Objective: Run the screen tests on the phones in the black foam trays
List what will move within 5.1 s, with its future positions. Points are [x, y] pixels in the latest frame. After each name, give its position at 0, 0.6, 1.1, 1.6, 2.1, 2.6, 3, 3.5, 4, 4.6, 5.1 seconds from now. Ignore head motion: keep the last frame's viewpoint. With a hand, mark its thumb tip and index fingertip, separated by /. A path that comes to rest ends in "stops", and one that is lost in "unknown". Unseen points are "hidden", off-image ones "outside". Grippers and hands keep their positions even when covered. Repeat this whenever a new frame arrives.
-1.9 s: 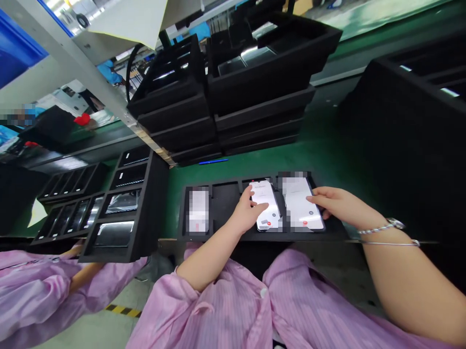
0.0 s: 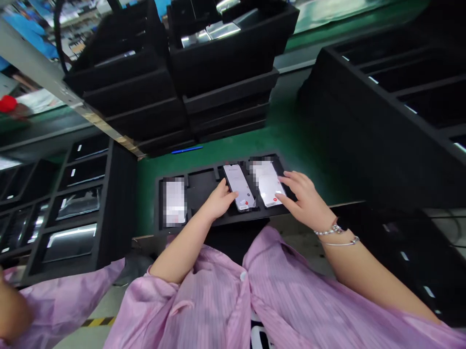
left hand: [239, 195]/[234, 179] [246, 222]/[245, 205] [174, 238]/[174, 228] [177, 234]/[177, 223] [177, 234]/[167, 221] [177, 234]/[179, 222] [177, 234]/[163, 220] [177, 235]/[158, 223] [183, 226]/[170, 209] [171, 277]/[170, 277] [179, 225]/[173, 212]
right hand: [276, 197]/[277, 180] [275, 214]/[278, 194] [275, 220]/[276, 206] [241, 230]/[240, 208] [241, 227]/[238, 208] [265, 222]/[278, 197] [266, 220]/[276, 198] [264, 221]/[273, 198] [252, 215]/[257, 194] [278, 253]/[273, 236] [247, 212]/[251, 201]

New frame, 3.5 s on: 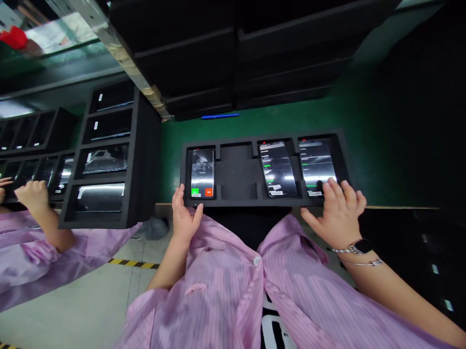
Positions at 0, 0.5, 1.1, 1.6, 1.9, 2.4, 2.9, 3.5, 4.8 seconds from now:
left hand: [200, 204]/[182, 189] [209, 196]/[196, 176] [204, 245]/[199, 244] [204, 194]/[197, 180] [203, 168]/[196, 159] [198, 185]/[187, 172] [200, 187]/[193, 175] [199, 187]/[191, 175] [208, 198]/[205, 186]
right hand: [302, 204]/[325, 181] [292, 195]/[303, 173] [335, 242]/[320, 223] [284, 192]/[287, 181] [279, 166]/[284, 153] [271, 193]/[274, 175] [266, 191]/[273, 169] [269, 193]/[279, 166] [264, 195]/[270, 182]

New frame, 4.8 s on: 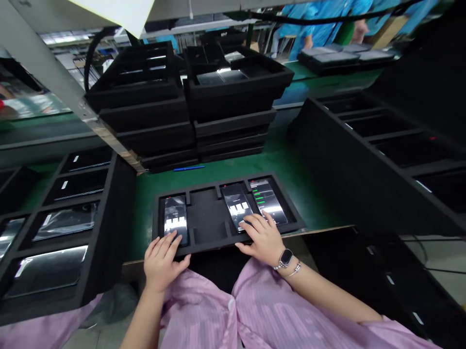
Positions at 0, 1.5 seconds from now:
left hand: [186, 248]/[182, 235] [182, 235]/[169, 220]
right hand: [237, 238]/[240, 225] [240, 229]/[242, 210]

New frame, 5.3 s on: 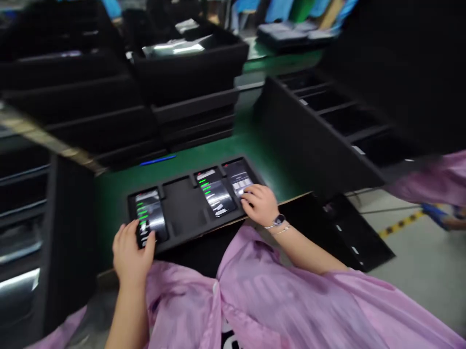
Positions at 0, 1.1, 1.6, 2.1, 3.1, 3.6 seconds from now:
left hand: [152, 234]/[139, 221] outside unknown

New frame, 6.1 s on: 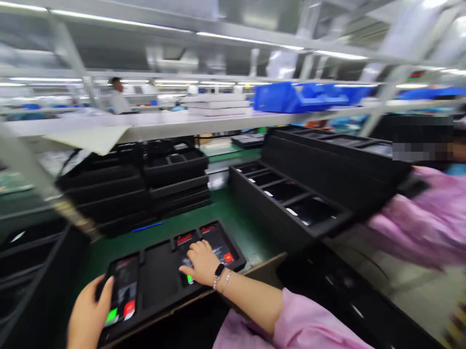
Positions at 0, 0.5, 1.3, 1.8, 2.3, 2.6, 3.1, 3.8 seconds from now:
left hand: [111, 281]/[107, 280] [104, 289]/[104, 294] [108, 335]/[107, 309] [115, 327]/[112, 303] [114, 326]/[112, 309] [115, 326]/[116, 318] [113, 319]/[118, 315] [130, 301]/[120, 295]
right hand: [177, 272]/[188, 259] [185, 279]/[189, 273] [193, 286]/[194, 269] [210, 301]/[212, 270] [191, 302]/[190, 277] [188, 306]/[189, 280] [187, 300]/[191, 275] [218, 253]/[223, 237]

